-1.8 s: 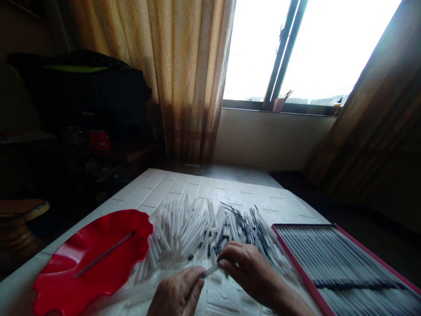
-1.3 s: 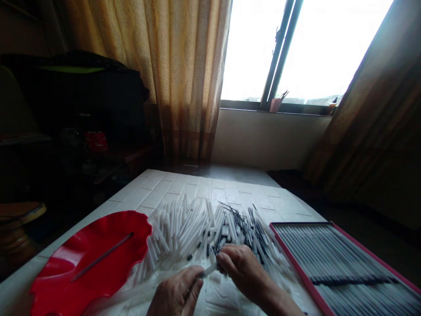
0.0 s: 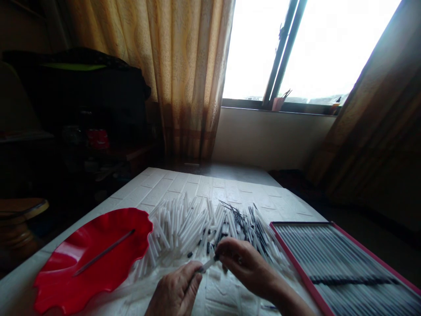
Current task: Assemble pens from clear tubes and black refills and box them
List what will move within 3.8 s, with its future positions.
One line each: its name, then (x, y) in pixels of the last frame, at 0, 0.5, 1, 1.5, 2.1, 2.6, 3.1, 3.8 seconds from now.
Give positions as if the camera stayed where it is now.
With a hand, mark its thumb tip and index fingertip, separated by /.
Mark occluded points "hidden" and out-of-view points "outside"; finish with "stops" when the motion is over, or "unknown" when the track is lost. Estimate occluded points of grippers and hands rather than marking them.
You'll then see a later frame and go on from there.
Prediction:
clear pen barrel: (200, 270) (201, 273) (199, 271) (200, 273) (201, 273) (212, 247) (191, 274) (198, 267)
left hand: (199, 276)/(206, 274) (201, 279)/(207, 274) (199, 276)/(206, 276) (200, 278)/(207, 275) (201, 280)/(208, 272) (197, 267)/(197, 252) (188, 254)/(192, 258) (202, 271)/(201, 283)
right hand: (220, 258)/(218, 258) (216, 254)/(226, 270) (219, 257)/(215, 258) (218, 255)/(225, 268) (218, 257)/(226, 273) (234, 236)/(241, 256) (216, 279)/(218, 294) (224, 268)/(218, 268)

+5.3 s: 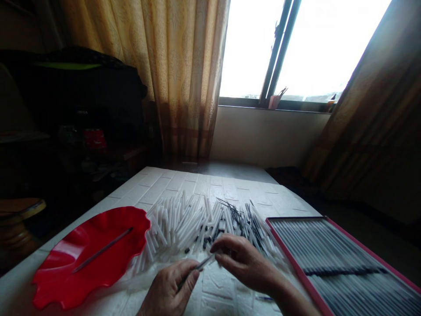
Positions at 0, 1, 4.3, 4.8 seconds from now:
clear pen barrel: (197, 269) (201, 276) outside hidden
left hand: (198, 273)/(206, 276) (199, 283)/(205, 285) unknown
right hand: (216, 257)/(210, 256) (212, 269)/(223, 286) (351, 300)/(329, 278) (334, 285)/(317, 273)

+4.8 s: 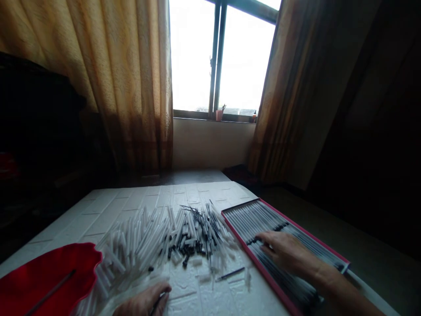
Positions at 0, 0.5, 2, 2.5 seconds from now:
right hand: (261, 246)/(253, 243) (202, 220)/(200, 215) (173, 220)/(176, 217) (178, 227)/(180, 233)

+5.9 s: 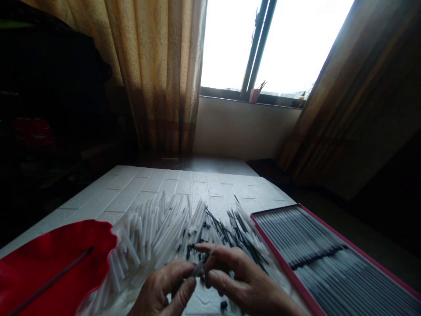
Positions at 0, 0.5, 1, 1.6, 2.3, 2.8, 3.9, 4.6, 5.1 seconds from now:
clear pen barrel: (188, 282) (180, 273) (184, 281) (189, 280) (188, 282) (189, 285) (192, 291) stops
black pen end plug: (224, 305) (222, 300) (215, 280) (207, 255) (206, 261) (205, 266) hidden (205, 271) (205, 270)
left hand: (199, 280)/(207, 277) (188, 258)/(197, 259) (191, 266)/(196, 261) (197, 278)/(201, 268) (196, 279)/(203, 271) (203, 282)/(208, 284) (205, 290)/(208, 299) (205, 284)/(206, 289) (206, 289)/(209, 304)
right hand: (207, 272)/(194, 251) (229, 306)/(219, 308) (222, 285)/(211, 283) (208, 251)/(206, 252) (204, 259)/(203, 259) (204, 267)/(203, 264) (205, 263)/(220, 291) (208, 270)/(205, 273) (205, 265)/(219, 287)

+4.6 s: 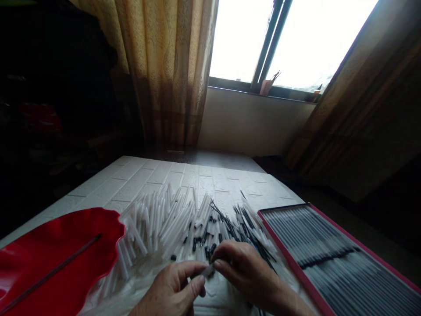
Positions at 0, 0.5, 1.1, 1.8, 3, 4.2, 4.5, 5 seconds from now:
left hand: (214, 278)/(212, 281) (214, 283)/(217, 297) (210, 275)/(214, 280) (213, 281)/(213, 291) (214, 279)/(214, 282) stops
right hand: (215, 264)/(213, 267) (212, 258)/(226, 281) (218, 262)/(216, 264) (215, 260)/(225, 278) (220, 267)/(217, 270) (221, 268)/(213, 263) (219, 267)/(218, 274) (221, 268)/(215, 269)

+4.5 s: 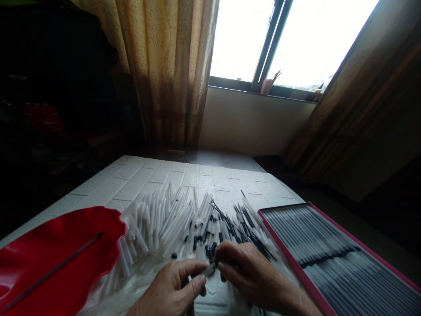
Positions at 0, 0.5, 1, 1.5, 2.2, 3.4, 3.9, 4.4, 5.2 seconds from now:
clear pen barrel: (199, 278) (199, 278) (199, 277) (205, 244) (183, 267) (192, 255) (197, 260) (201, 265) (212, 290)
left hand: (215, 279)/(215, 283) (214, 277)/(214, 282) (214, 278)/(214, 282) (199, 256)/(199, 246) (187, 239)/(190, 255) (203, 256)/(201, 267) (202, 266)/(209, 268) (209, 269)/(209, 283) (210, 294)/(211, 315)
right hand: (219, 266)/(218, 272) (221, 267)/(215, 267) (217, 264)/(213, 265) (234, 233)/(232, 241) (223, 250)/(220, 255) (225, 241)/(218, 241) (224, 248)/(215, 248) (221, 255)/(212, 249) (229, 230)/(197, 241)

